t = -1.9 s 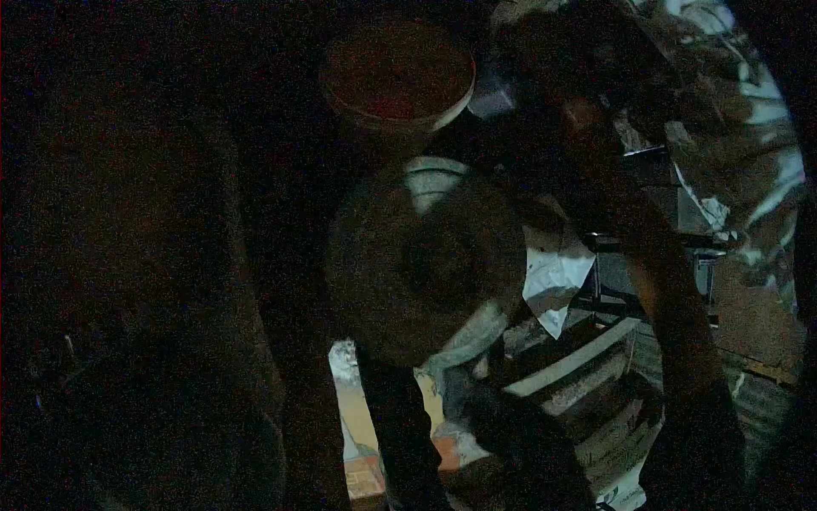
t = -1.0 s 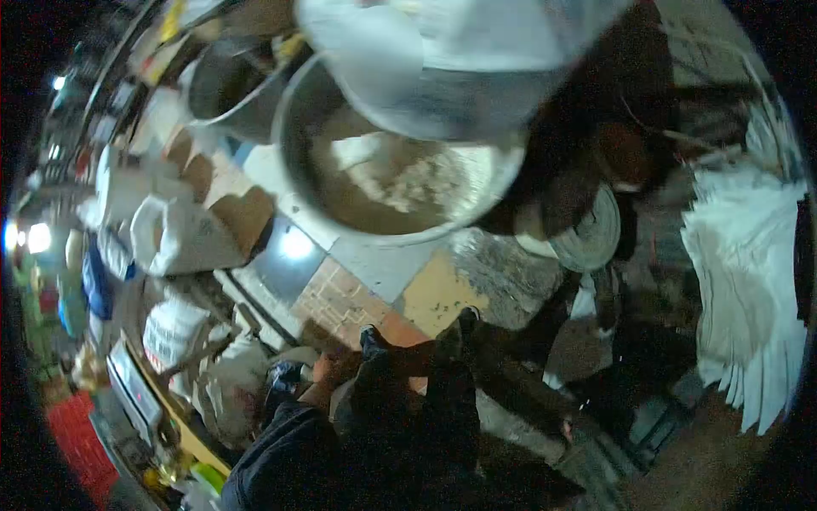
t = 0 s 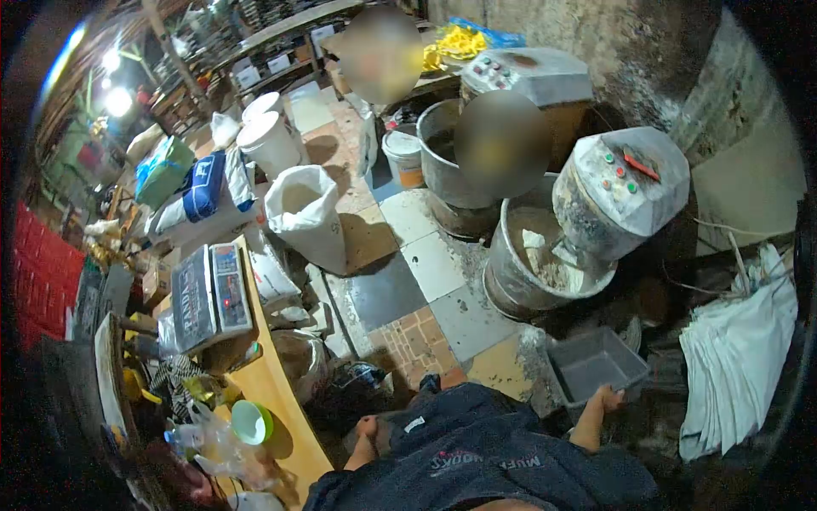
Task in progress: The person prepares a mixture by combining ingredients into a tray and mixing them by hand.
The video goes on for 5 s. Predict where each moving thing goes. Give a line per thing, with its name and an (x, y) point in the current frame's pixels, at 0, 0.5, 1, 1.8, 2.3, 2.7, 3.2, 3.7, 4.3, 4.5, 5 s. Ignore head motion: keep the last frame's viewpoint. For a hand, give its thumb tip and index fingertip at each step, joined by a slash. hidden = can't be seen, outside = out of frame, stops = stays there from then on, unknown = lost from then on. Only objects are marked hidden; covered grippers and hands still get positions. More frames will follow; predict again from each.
gray rectangular plastic tray: (596, 367) (569, 352) (591, 383) (563, 366) (535, 333) (529, 361) (517, 333) (515, 354) (363, 226) (347, 197) (312, 129)
left hand: (375, 416)/(375, 418) (375, 403)/(378, 405) (386, 427)/(389, 431) (361, 384)/(361, 387) (353, 351)/(356, 354) (354, 362)/(356, 369) (342, 351)/(343, 354) (347, 355)/(345, 361) (319, 229)/(336, 237) (301, 203)/(322, 205) (297, 144)/(300, 151)
right hand: (610, 383)/(617, 390) (594, 351)/(600, 354) (606, 380)/(609, 380) (586, 375)/(591, 374) (557, 332)/(561, 333) (563, 364)/(566, 365) (536, 329)/(544, 332) (534, 346)/(537, 352) (383, 253)/(384, 251) (364, 252)/(362, 247) (394, 158)/(400, 162)

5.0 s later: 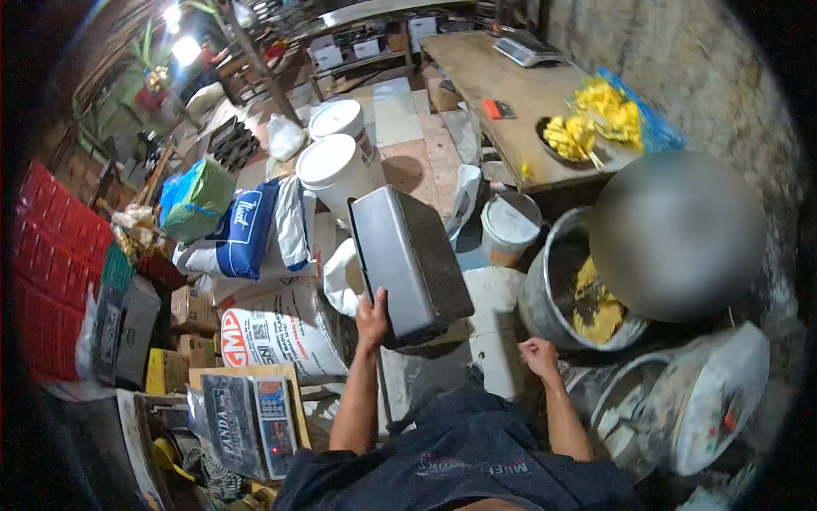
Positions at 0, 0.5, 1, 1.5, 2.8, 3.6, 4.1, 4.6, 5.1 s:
gray rectangular plastic tray: (408, 264) (398, 176) (421, 60) (472, 63) hidden hidden hidden hidden (470, 41)
thin translucent white carrier bag: (285, 137) (285, 137) (285, 137) (285, 137) (285, 137) (284, 137) (288, 147) (294, 166) (286, 108)
left hand: (381, 293)/(385, 298) (381, 180)/(374, 183) (409, 67)/(404, 59) (444, 56)/(448, 55) (340, 90)/(348, 93) (276, 112)/(274, 122) (278, 125)/(280, 132) (283, 146)/(283, 151) (280, 85)/(278, 92)
right hand: (517, 351)/(522, 354) (474, 231)/(473, 231) (468, 147)/(469, 148) (444, 82)/(446, 84) (368, 52)/(370, 57) (296, 60)/(297, 65) (306, 69)/(308, 73) (342, 65)/(346, 67) (345, 63)/(347, 65)

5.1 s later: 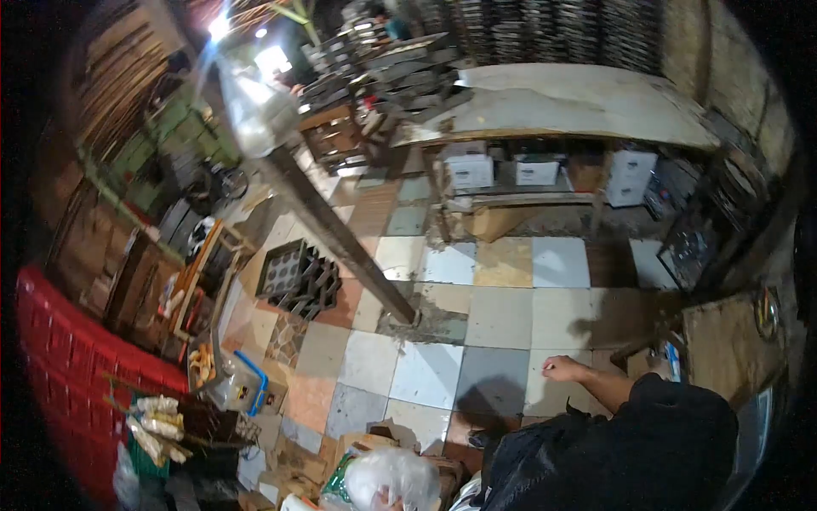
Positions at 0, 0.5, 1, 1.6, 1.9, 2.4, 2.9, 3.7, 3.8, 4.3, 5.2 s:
thin translucent white carrier bag: (392, 480) (628, 368) (709, 364) (714, 362) (721, 347) (721, 342) (725, 339) (720, 342) stops
left hand: (379, 483)/(374, 478) (655, 386)/(651, 367) (743, 341)/(744, 333) (744, 341)/(744, 342) (734, 351)/(737, 345) (736, 329)/(739, 315) (738, 311)/(735, 313) (738, 322)/(735, 320) (739, 321)/(736, 319) (738, 320)/(733, 323) (734, 325)/(729, 318)
right hand: (547, 374)/(546, 369) (695, 376)/(701, 354) (719, 401)/(724, 393) (717, 373)/(714, 382) (750, 341)/(747, 341) (746, 328)/(749, 323) (750, 319)/(755, 315) (738, 332)/(741, 327) stops

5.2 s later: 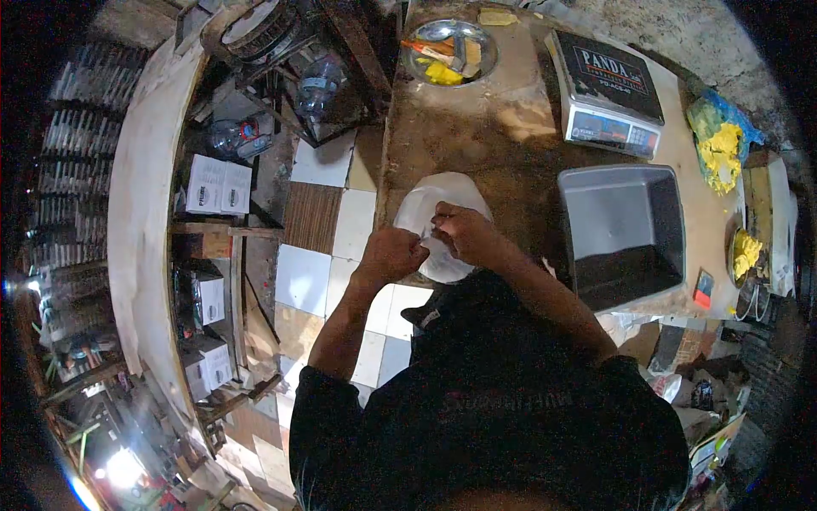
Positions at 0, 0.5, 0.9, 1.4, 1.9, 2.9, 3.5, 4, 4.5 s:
thin translucent white carrier bag: (442, 225) (442, 224) (442, 225) (442, 225) (432, 230) (438, 234) (449, 237) (453, 245) (497, 264)
clear plastic bag of white ingredient: hidden hidden hidden hidden hidden hidden hidden (539, 287) (745, 333)
left hand: (423, 251)/(409, 251) (421, 246)/(413, 247) (424, 250)/(417, 248) (420, 246)/(417, 243) (437, 243)/(425, 229) (437, 259)/(423, 262) (429, 251)/(428, 236) (438, 223)/(445, 214) (494, 243)/(490, 229)
right hand: (445, 242)/(439, 232) (444, 233)/(445, 227) (443, 241)/(441, 229) (434, 235)/(433, 230) (449, 215)/(448, 204) (466, 235)/(473, 223) (438, 262)/(435, 244) (524, 287)/(515, 293) (772, 334)/(758, 331)

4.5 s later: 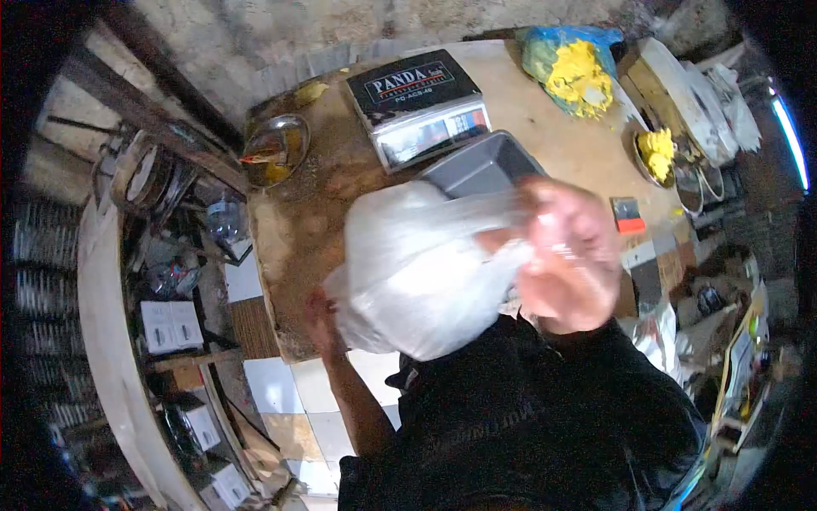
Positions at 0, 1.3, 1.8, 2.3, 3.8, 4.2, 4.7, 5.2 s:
gray rectangular plastic tray: (485, 172) (420, 201) hidden hidden (416, 257) stops
thin translucent white carrier bag: (347, 313) (297, 318) hidden hidden (299, 366) (269, 306) (270, 338) (292, 320)
clear plastic bag of white ingredient: (428, 268) (647, 220) hidden hidden (489, 325) (468, 339) (471, 345) (415, 344)
left hand: (332, 298)/(330, 287) (398, 303)/(377, 295) unknown
right hand: (543, 220)/(512, 238) (667, 200)/(663, 190) unknown

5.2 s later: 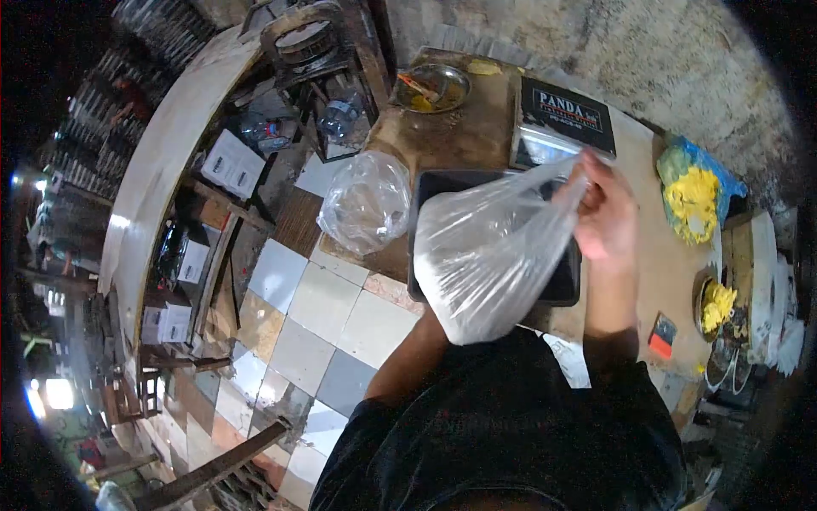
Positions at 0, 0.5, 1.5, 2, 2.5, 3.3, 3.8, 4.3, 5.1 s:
clear plastic bag of white ingredient: (485, 259) (490, 237) (502, 240) (528, 236) (534, 209) (540, 203) (523, 205) (519, 176) (587, 203)
left hand: (481, 249)/(513, 248) (461, 248)/(472, 249) (460, 229)/(454, 219) (462, 172)/(468, 174) (465, 140)/(468, 148) (475, 141)/(471, 139) (502, 196)/(500, 170) (507, 172)/(501, 149) (502, 235)/(501, 221)
right hand: (594, 160)/(584, 158) (519, 217)/(518, 217) (548, 246)/(542, 246) (591, 220)/(585, 230) (601, 195)/(597, 201) (599, 192)/(597, 194) (572, 194)/(578, 175) (541, 208)/(546, 202) (549, 220)/(551, 211)

